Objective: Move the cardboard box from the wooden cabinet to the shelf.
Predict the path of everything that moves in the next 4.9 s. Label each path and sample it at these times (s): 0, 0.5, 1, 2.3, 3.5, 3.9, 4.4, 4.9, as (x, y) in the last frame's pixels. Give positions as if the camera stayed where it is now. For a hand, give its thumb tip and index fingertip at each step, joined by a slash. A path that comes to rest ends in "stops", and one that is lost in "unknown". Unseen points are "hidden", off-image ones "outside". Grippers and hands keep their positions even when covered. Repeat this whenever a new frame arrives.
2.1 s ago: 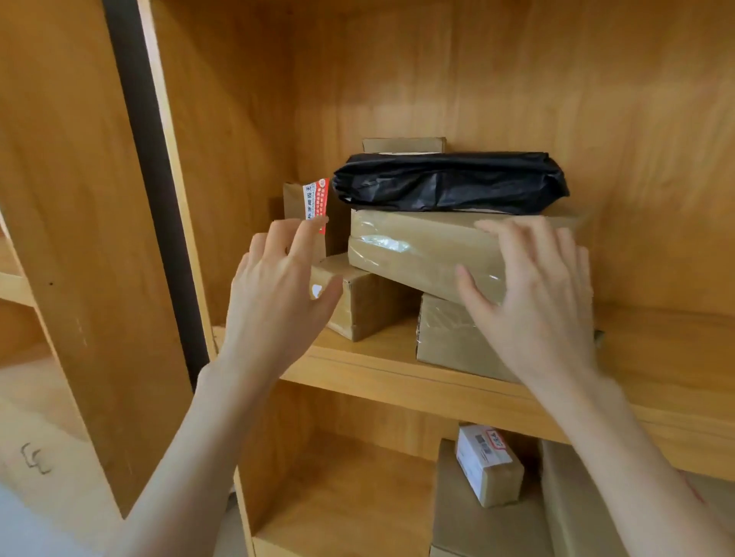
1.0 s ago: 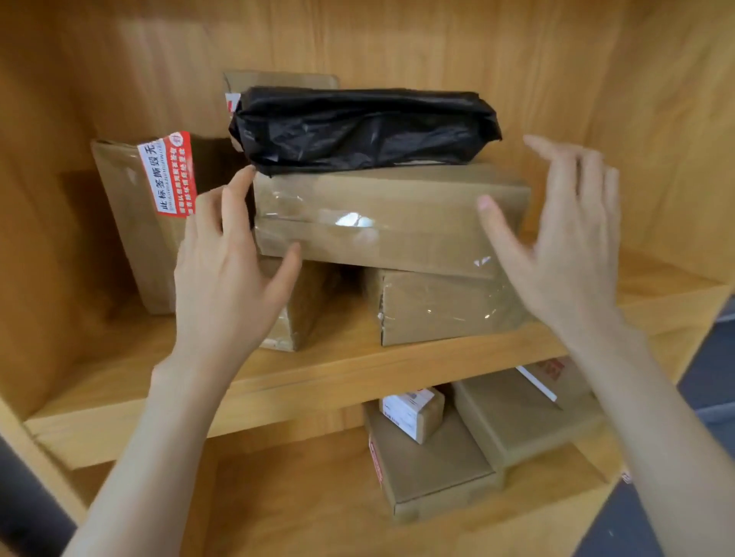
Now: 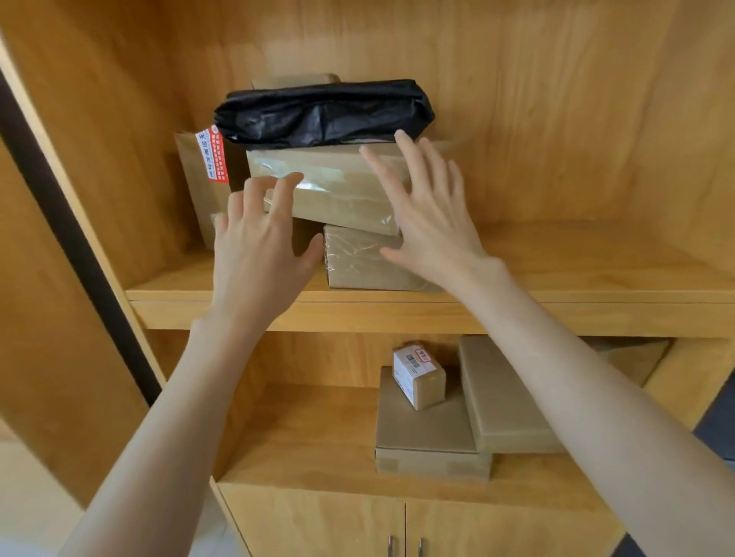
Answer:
square cardboard box with red-bordered sticker: (345, 184) (377, 153) (427, 146) (483, 86) (446, 189) (497, 214) (623, 290) outside
black plastic mailer bag: (324, 114) (328, 87) (370, 88) hidden hidden (379, 146) stops
left hand: (319, 226)/(293, 171) (349, 203)/(330, 94) (421, 193)/(415, 85) (391, 96)/(375, 88) (360, 243)/(311, 177) (373, 249)/(345, 178) (505, 373)/(463, 274) outside
right hand: (386, 248)/(370, 147) (450, 164)/(402, 74) (520, 153)/(477, 47) (593, 91)/outside (606, 245)/(673, 214) (568, 331)/(664, 253) outside unknown

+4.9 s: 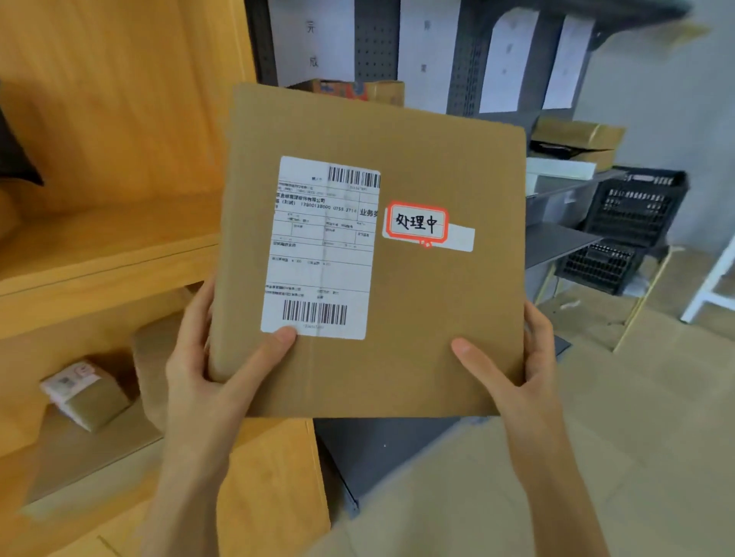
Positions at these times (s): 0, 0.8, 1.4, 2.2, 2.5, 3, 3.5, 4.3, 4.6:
square cardboard box with red-bordered sticker: (370, 255) (580, 164) (622, 158) (565, 165) (535, 173) (520, 177) stops
left hand: (295, 343)/(232, 270) (559, 181)/(525, 148) (622, 160)/(600, 140) (582, 154)/(549, 151) (550, 162)/(533, 156) (539, 158)/(513, 160) (529, 160)/(508, 159) (573, 158)/(564, 157) (600, 174)/(592, 174)
right hand: (441, 347)/(509, 286) (637, 192)/(672, 169) (679, 171)/(698, 155) (616, 157)/(618, 146) (584, 156)/(581, 147) (560, 154)/(555, 150) (556, 155)/(551, 150) (593, 157)/(588, 153) (616, 170)/(610, 165)

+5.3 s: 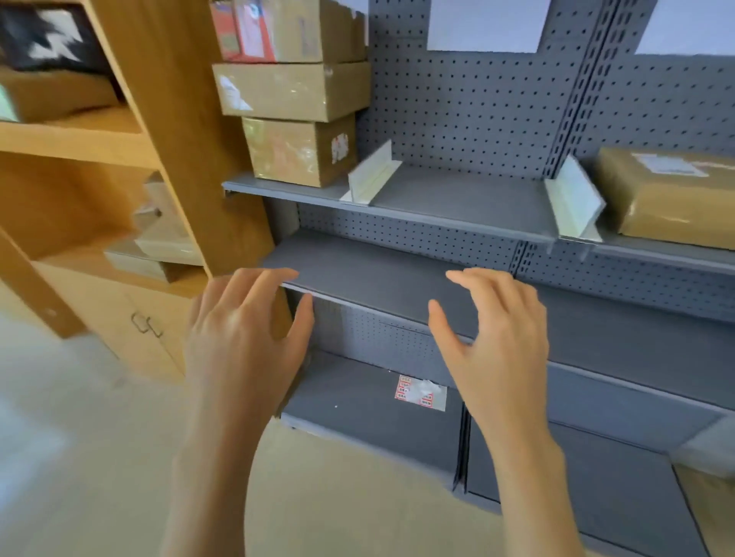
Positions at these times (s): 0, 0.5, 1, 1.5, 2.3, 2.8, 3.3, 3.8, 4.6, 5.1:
cardboard box with red MAKEUP print: (161, 198) (161, 198) (161, 198) (161, 198) (161, 198) (163, 192) (125, 197) (101, 207) (59, 214) outside
left hand: (302, 295)/(287, 278) outside outside outside (88, 200)/(94, 195) (144, 179)/(163, 183) (110, 187)/(123, 192) (67, 210)/(92, 213) (27, 232)/(56, 232) outside
right hand: (437, 302)/(449, 277) (125, 276)/(138, 256) (46, 172)/(59, 159) (67, 184)/(77, 175) (132, 203)/(153, 178) (148, 187)/(186, 183) (110, 185)/(146, 191) (91, 210)/(125, 217) (8, 222)/(67, 217) outside

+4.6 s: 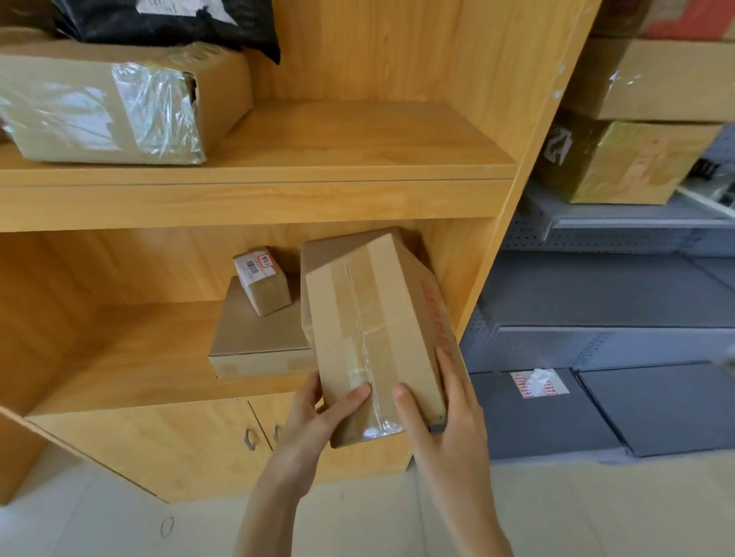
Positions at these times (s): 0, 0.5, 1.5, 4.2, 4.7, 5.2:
cardboard box with red MAKEUP print: (385, 335) (421, 275) (414, 167) (360, 140) (401, 161) (624, 246)
left hand: (375, 393)/(355, 367) (375, 370)/(334, 287) (381, 233)/(315, 185) (280, 204)/(217, 157) (278, 188)/(242, 129) (521, 254)/(443, 157)
right hand: (403, 393)/(437, 338) (395, 372)/(474, 287) (346, 305)/(384, 208) (435, 214)/(495, 153) (526, 168)/(539, 125) outside

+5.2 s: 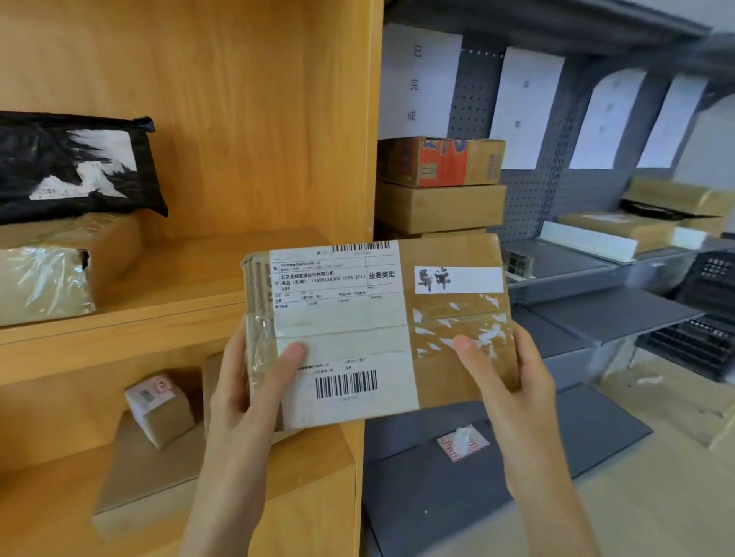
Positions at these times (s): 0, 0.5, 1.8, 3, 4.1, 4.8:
cardboard box with red MAKEUP print: (381, 331) (587, 311) (614, 229) (548, 220) (544, 227) (544, 227)
left hand: (307, 351)/(270, 300) (584, 327)/(526, 276) (614, 221)/(587, 204) (546, 201)/(544, 204) (576, 207)/(552, 198) (629, 308)/(613, 306)
right hand: (463, 346)/(472, 306) (717, 330)/(699, 300) (660, 231)/(661, 222) (595, 196)/(576, 203) (605, 204)/(605, 195) (639, 286)/(624, 275)

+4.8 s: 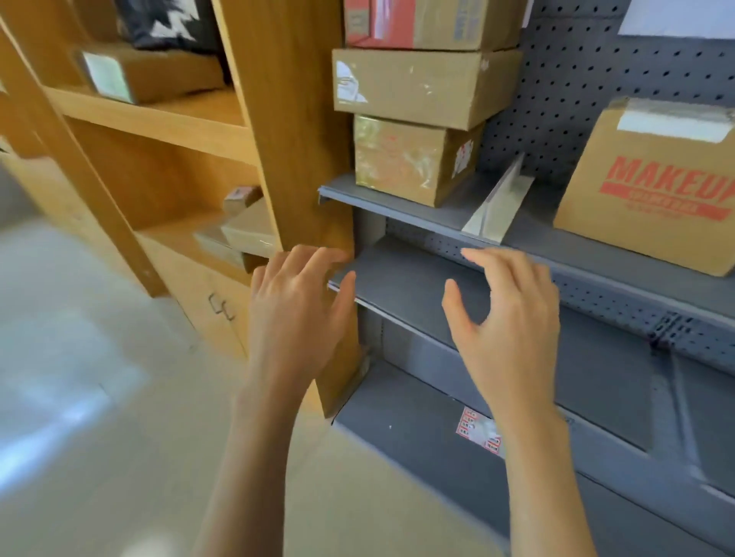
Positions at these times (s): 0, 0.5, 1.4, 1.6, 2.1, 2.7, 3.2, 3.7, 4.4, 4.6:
flat cardboard box with white labels: (255, 227) (255, 227) (255, 227) (255, 227) (255, 227) (259, 219) (256, 216) (199, 217) (18, 167) (5, 174)
left hand: (349, 272)/(340, 259) (35, 267)/(25, 260) (65, 178)/(62, 174) (98, 170)/(98, 165) (150, 164)/(156, 163) (223, 211)/(227, 205) (220, 214)/(226, 204) (150, 206)/(165, 198) outside/(8, 164) outside
right hand: (456, 280)/(466, 255) (152, 257)/(174, 238) (136, 182)/(148, 175) (155, 181)/(166, 174) (193, 192)/(207, 186) (258, 217)/(284, 216) (251, 218)/(272, 221) (187, 213)/(214, 226) outside outside

